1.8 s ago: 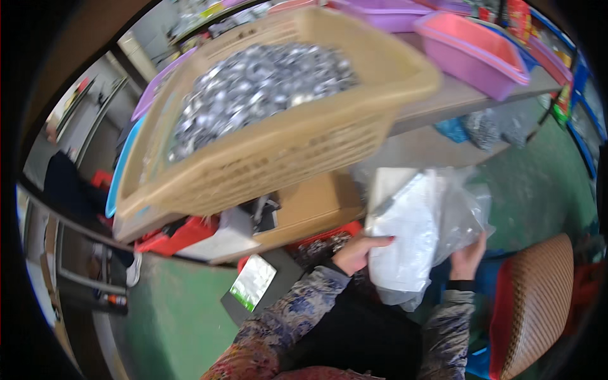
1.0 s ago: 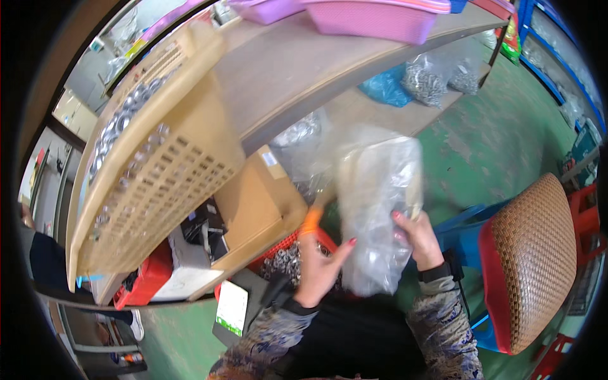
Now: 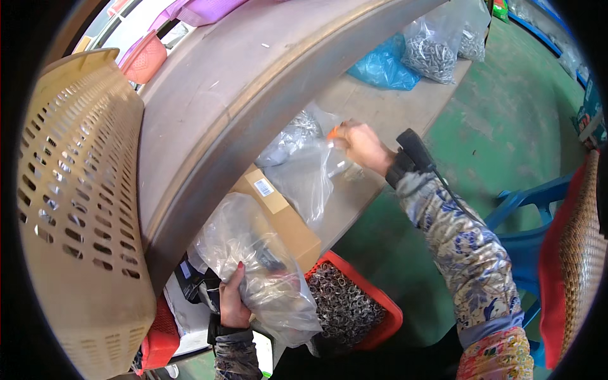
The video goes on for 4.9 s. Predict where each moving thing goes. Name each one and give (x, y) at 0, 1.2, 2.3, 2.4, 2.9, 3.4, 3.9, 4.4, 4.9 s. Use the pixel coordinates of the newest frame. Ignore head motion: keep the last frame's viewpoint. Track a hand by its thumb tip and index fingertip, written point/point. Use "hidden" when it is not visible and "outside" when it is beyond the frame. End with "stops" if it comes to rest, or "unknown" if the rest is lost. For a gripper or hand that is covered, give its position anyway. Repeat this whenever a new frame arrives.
clear plastic bag with notepad and pen: (257, 269) (257, 269) (262, 275) (260, 275) (256, 271) (269, 272) (269, 276) (281, 278) (307, 267)
empty clear plastic bag: (309, 176) (375, 156) (378, 150) (378, 150) (378, 150) (349, 184) (368, 127) (384, 119) (384, 119)
clear bag of small metal parts: (293, 136) (293, 136) (286, 182) (279, 184) (285, 197) stops
left hand: (240, 266)/(246, 261) (241, 269)/(242, 262) (244, 267)/(246, 261) (241, 269)/(242, 262) (240, 267)/(242, 260) (244, 266)/(246, 258) (246, 265)/(247, 256) (248, 263)/(251, 256) (292, 271)/(285, 252)
right hand: (340, 149)/(331, 145) (274, 175)/(271, 171) (269, 115)/(267, 102) (253, 157)/(251, 143) (286, 171)/(294, 141) (323, 123)/(335, 115) (374, 86)/(387, 78) (267, 213)/(266, 165) (343, 267)/(360, 230)

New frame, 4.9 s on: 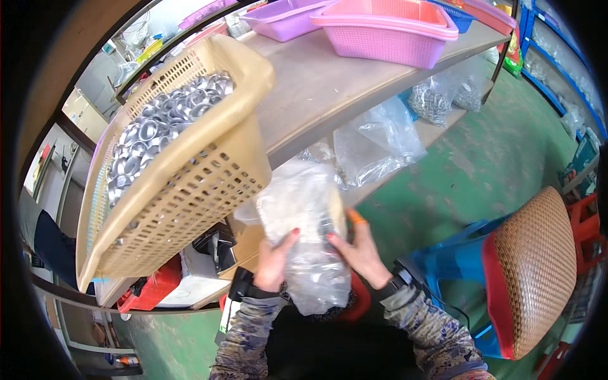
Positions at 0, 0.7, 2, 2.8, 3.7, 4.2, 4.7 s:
clear plastic bag with notepad and pen: (306, 233) (398, 229) (384, 212) (399, 236) (367, 200) (290, 206) (292, 229)
clear bag of small metal parts: (313, 157) (313, 157) (313, 157) (313, 157) (296, 177) (292, 177) (288, 176)
left hand: (295, 232)/(290, 220) (309, 176)/(273, 170) (272, 158)/(280, 156) (319, 156)/(310, 161) (267, 174)/(266, 168) (245, 219)/(259, 212) (271, 237)/(283, 227)
right hand: (333, 236)/(348, 214) (404, 234)/(406, 224) (387, 211)/(388, 206) (403, 236)/(406, 227) (377, 187)/(375, 182) (291, 200)/(300, 189) (319, 250)/(324, 219)

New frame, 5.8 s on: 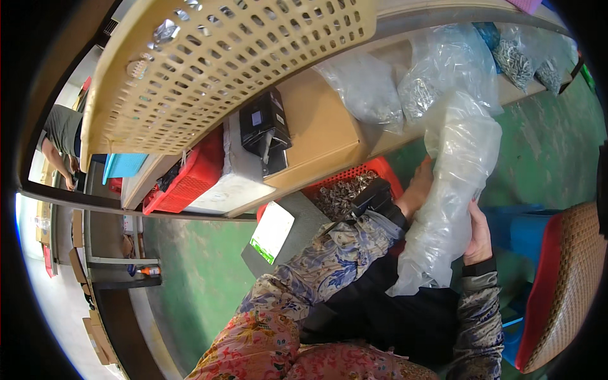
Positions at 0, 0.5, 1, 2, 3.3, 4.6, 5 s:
clear plastic bag with notepad and pen: (451, 185) (455, 191) (439, 185) (437, 174) (457, 112) hidden hidden
left hand: (445, 178)/(440, 163) (443, 170)/(448, 180) (434, 169)/(437, 174) (435, 168)/(438, 164) (341, 149)/(335, 132) (328, 193)/(319, 153) (335, 198)/(328, 160)
right hand: (470, 197)/(456, 189) (481, 182)/(469, 175) (476, 191)/(453, 183) (460, 206)/(460, 185) (484, 157)/(495, 129) (365, 35)/(373, 33) (357, 45)/(362, 42)

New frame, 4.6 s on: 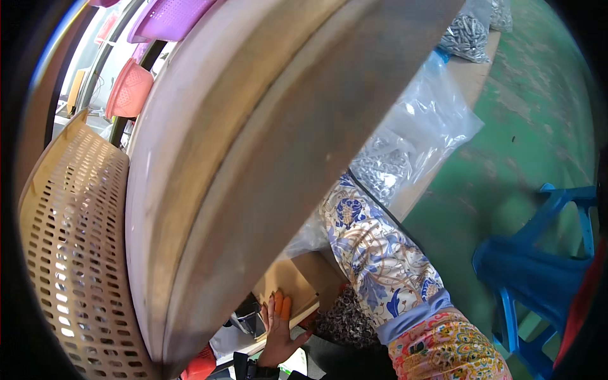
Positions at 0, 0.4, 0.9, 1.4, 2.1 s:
left hand: (314, 334)/(287, 299) (324, 334)/(300, 299) (318, 335)/(291, 302) (314, 334)/(291, 302) (317, 339)/(292, 308)
right hand: (269, 121)/(278, 109) (272, 132)/(277, 123) (261, 150)/(274, 140) (256, 154)/(268, 144) (289, 165)/(302, 150)

